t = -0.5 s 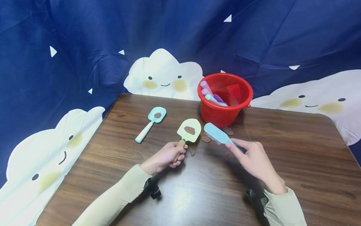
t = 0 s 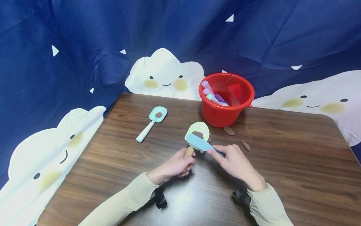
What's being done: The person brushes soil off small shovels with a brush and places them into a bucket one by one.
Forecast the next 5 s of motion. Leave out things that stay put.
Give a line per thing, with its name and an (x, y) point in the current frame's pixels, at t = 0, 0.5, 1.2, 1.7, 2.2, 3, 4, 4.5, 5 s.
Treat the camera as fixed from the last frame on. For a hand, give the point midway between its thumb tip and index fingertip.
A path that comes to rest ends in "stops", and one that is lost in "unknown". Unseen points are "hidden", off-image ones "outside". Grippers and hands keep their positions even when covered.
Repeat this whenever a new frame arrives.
green shovel with wooden handle: (195, 139) (199, 142) (203, 149) (200, 147) (202, 148) (204, 147) (201, 150) stops
light blue brush: (205, 146) (208, 145) (220, 132) (212, 143) (209, 150) (207, 149) (213, 146) (218, 144) (215, 142)
brown soil piece: (198, 134) (202, 135) (183, 127) (169, 121) stops
left hand: (199, 159) (200, 162) (203, 167) (202, 165) (203, 166) (207, 166) (208, 168) (209, 173) (209, 172)
right hand: (212, 150) (216, 149) (229, 137) (221, 146) (219, 154) (217, 153) (223, 150) (228, 149) (224, 147)

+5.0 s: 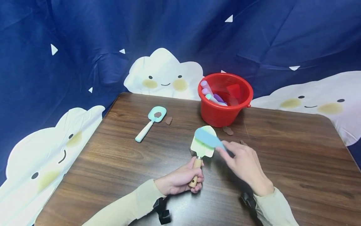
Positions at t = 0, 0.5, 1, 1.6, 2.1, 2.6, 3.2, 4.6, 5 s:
light blue brush: (214, 142) (206, 153) (221, 134) (209, 151) (224, 137) (209, 152) (220, 141) (229, 136) (213, 149)
right hand: (223, 146) (217, 161) (230, 139) (219, 156) (234, 144) (219, 156) (231, 146) (238, 143) (224, 153)

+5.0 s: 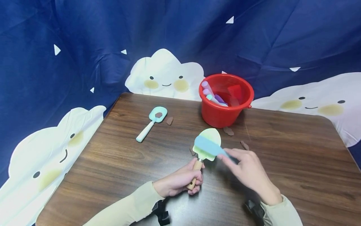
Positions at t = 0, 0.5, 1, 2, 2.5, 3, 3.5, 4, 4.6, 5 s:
light blue brush: (214, 149) (220, 144) (224, 139) (229, 137) (236, 136) (240, 134) (221, 144) (207, 154) (224, 136) (237, 131)
left hand: (208, 174) (208, 177) (210, 176) (209, 178) (208, 168) (207, 163) (211, 166) (212, 175) stops
right hand: (225, 153) (232, 149) (235, 145) (239, 143) (246, 142) (250, 140) (231, 148) (217, 159) (235, 143) (243, 138)

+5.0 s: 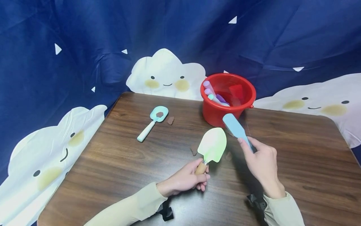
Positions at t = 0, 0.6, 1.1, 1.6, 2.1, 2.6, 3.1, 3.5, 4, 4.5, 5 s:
light blue brush: (239, 132) (221, 154) (235, 134) (212, 152) (223, 140) (229, 137) (222, 152) (232, 137) (217, 147) (219, 146) (228, 137)
right hand: (245, 139) (233, 159) (246, 141) (223, 157) (234, 147) (238, 143) (234, 156) (243, 143) (227, 152) (230, 150) (238, 144)

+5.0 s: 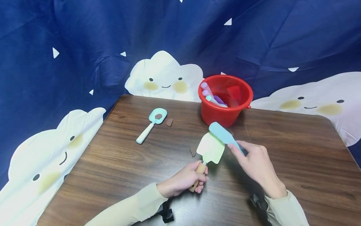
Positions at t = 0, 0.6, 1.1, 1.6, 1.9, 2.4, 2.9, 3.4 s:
green shovel with wooden handle: (208, 155) (207, 158) (208, 159) (211, 119) (220, 107) (221, 100) (225, 105) (225, 105)
light blue brush: (227, 137) (224, 149) (237, 142) (234, 146) stops
left hand: (211, 177) (206, 180) (203, 178) (207, 130) (211, 114) (215, 106) (198, 104) (156, 118)
right hand: (236, 144) (235, 153) (247, 146) (243, 151) stops

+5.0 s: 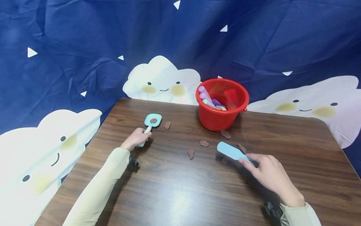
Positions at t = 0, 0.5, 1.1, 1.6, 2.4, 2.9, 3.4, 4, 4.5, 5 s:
blue shovel with white handle: (149, 127) (155, 129) (178, 142) (190, 153) (195, 158) stops
light blue brush: (235, 154) (234, 153) (228, 149) (212, 150) (211, 151) (212, 149) (223, 136) (208, 155) (218, 143) (207, 158)
brown soil piece: (153, 121) (159, 121) (182, 132) (194, 141) hidden hidden hidden (228, 139) stops
left hand: (154, 136) (160, 139) (183, 155) (196, 168) (197, 174) stops
right hand: (245, 158) (244, 158) (237, 155) (221, 155) (221, 155) (223, 153) (230, 143) (218, 158) (228, 147) (216, 162)

